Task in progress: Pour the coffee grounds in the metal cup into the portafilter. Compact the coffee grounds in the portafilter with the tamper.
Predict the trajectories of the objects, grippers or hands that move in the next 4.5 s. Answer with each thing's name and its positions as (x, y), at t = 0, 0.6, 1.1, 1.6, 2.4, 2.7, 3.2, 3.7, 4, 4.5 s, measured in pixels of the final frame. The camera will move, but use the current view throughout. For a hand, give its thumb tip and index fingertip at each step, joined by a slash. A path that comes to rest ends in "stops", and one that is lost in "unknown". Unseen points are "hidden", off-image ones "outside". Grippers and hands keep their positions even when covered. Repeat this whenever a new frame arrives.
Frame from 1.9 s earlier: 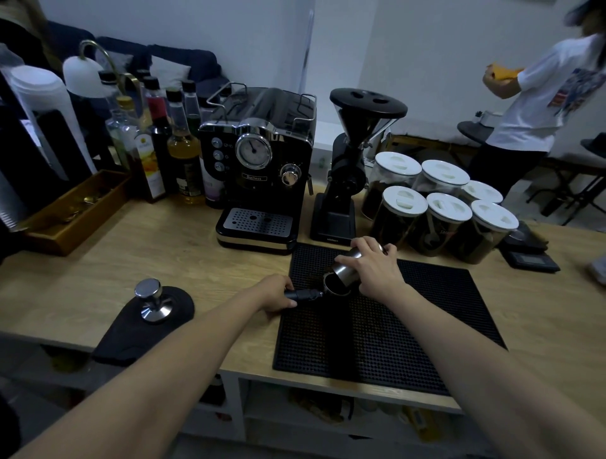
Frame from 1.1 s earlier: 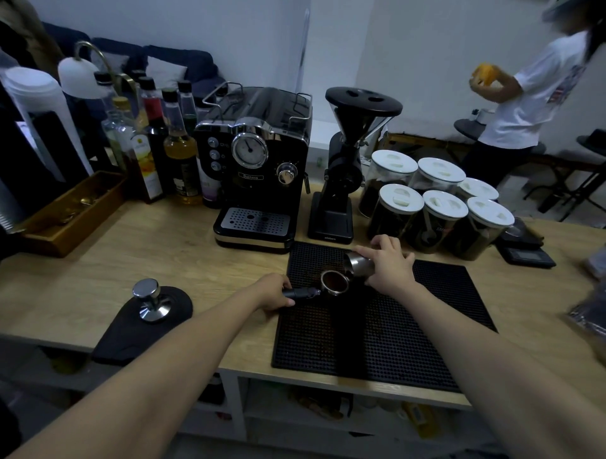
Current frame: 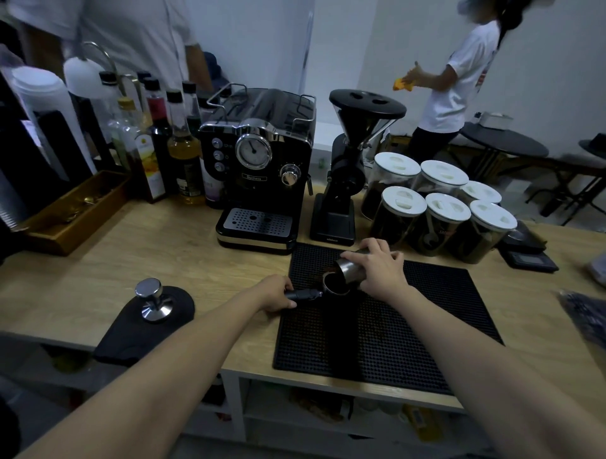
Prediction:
stainless steel cup: (353, 269) (370, 264) (375, 266) (375, 272) (371, 278) stops
portafilter with black handle: (321, 291) (317, 289) (312, 284) (314, 285) (305, 270) (268, 246) (128, 231) (75, 272) (90, 284) (128, 301)
chrome coffee tamper: (153, 300) (153, 300) (153, 300) (153, 300) (153, 300) (153, 300) (153, 300) (145, 303) (155, 290) (163, 252)
left hand: (296, 302)/(290, 287) (289, 298)/(285, 286) (287, 297)/(282, 286) (290, 301)/(281, 293) (294, 291)/(278, 290) (259, 269)/(243, 278) (124, 257)/(102, 272) (68, 300)/(51, 315) (82, 312)/(65, 327) (113, 329)/(93, 340)
right hand: (360, 281)/(343, 252) (357, 274)/(371, 244) (359, 271)/(376, 246) (362, 273)/(379, 255) (371, 241)/(394, 233) (336, 232)/(346, 224) (211, 259)/(216, 249) (136, 300)/(148, 293) (152, 283)/(162, 276) (162, 237)/(174, 233)

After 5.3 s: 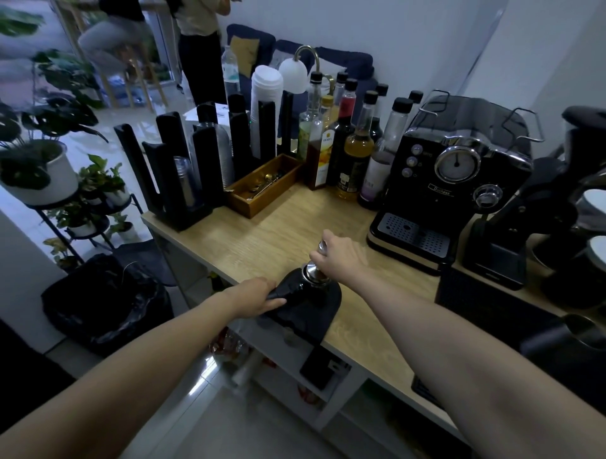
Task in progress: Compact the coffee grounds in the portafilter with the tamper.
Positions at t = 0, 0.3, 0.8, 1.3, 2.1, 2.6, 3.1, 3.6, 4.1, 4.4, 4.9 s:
right hand: (316, 250)/(326, 248) (314, 254)/(324, 252) (311, 254)/(320, 251) (310, 250)/(321, 250) (315, 252)/(322, 253) (313, 256)/(322, 256) (313, 259)/(323, 257) (312, 259)/(322, 254) (304, 246)/(322, 248) (312, 251)/(319, 255) (312, 249)/(318, 253)

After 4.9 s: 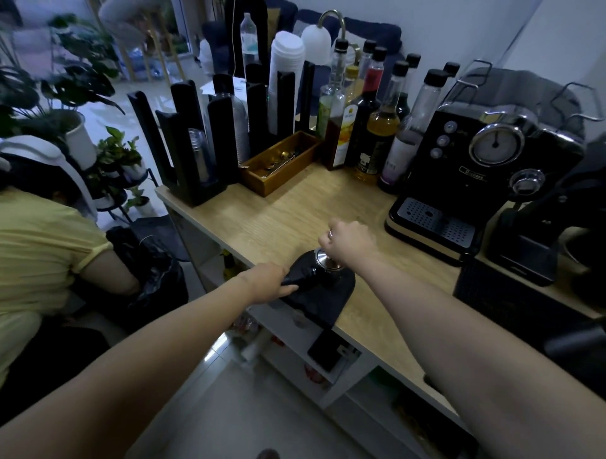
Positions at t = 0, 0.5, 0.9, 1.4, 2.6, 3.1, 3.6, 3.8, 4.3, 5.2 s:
portafilter with black handle: (313, 272) (313, 273) (314, 271) (313, 270) (293, 237) (301, 243) (319, 266) (318, 268) (314, 271) (312, 271)
chrome coffee tamper: (329, 253) (328, 254) (329, 253) (327, 253) (344, 244) (342, 225) (334, 238) (333, 246) (328, 255) (326, 256)
left hand: (296, 286)/(280, 276) (295, 286)/(282, 276) (296, 285)/(283, 275) (295, 285)/(282, 276) (280, 258)/(265, 258) (286, 263)/(272, 261) (303, 283)/(292, 276) (302, 284)/(287, 280) (298, 286)/(283, 281) (297, 286)/(279, 282)
right hand: (328, 231)/(333, 236) (332, 232)/(337, 234) (333, 232)/(340, 233) (332, 230)/(339, 233) (353, 221)/(358, 235) (349, 197)/(358, 207) (340, 211)/(349, 218) (338, 221)/(347, 228) (329, 229)/(342, 227) (330, 225)/(342, 231)

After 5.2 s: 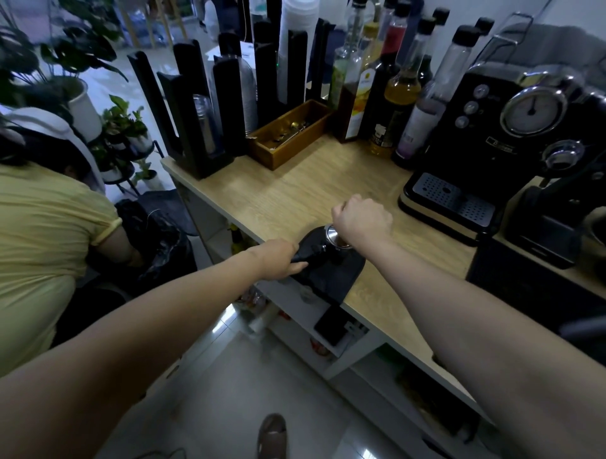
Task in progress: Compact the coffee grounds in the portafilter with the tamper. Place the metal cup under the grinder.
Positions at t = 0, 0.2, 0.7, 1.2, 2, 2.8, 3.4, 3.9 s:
portafilter with black handle: (323, 248) (324, 248) (325, 248) (327, 246) (304, 220) (294, 216) (370, 182) (499, 241)
chrome coffee tamper: (338, 232) (341, 231) (342, 231) (351, 214) (356, 229) (337, 241) (337, 234) (337, 234)
left hand: (306, 262)/(289, 258) (305, 262)/(290, 255) (306, 260)/(291, 255) (307, 263)/(293, 255) (290, 243)/(275, 241) (282, 236)/(264, 236) (352, 203)/(334, 200) (481, 261)/(455, 251)
right hand: (343, 200)/(355, 206) (342, 203)/(350, 206) (333, 206)/(344, 208) (345, 189)/(356, 189) (355, 202)/(367, 205) (323, 211)/(344, 214) (498, 234)/(508, 228) outside

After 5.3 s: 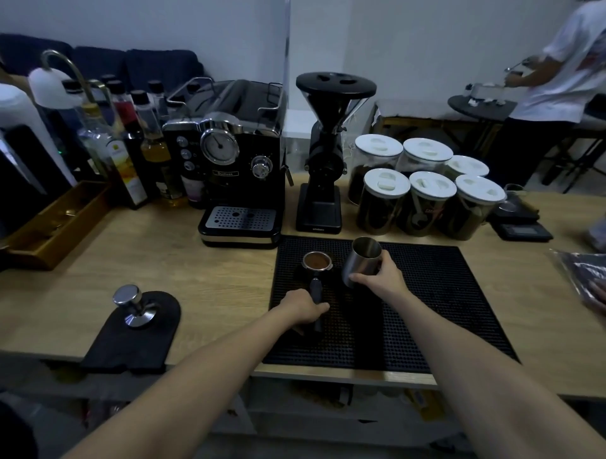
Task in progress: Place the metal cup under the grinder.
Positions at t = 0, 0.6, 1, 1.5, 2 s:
stainless steel cup: (362, 262) (366, 248) (351, 217) (337, 209) (328, 201)
left hand: (327, 303)/(307, 309) (300, 272)/(284, 286) (313, 228)/(309, 216) (326, 210)/(324, 209) (320, 201)/(317, 193)
right hand: (349, 276)/(368, 253) (352, 268)/(368, 245) (345, 239)/(354, 214) (333, 222)/(341, 208) (320, 214)/(331, 197)

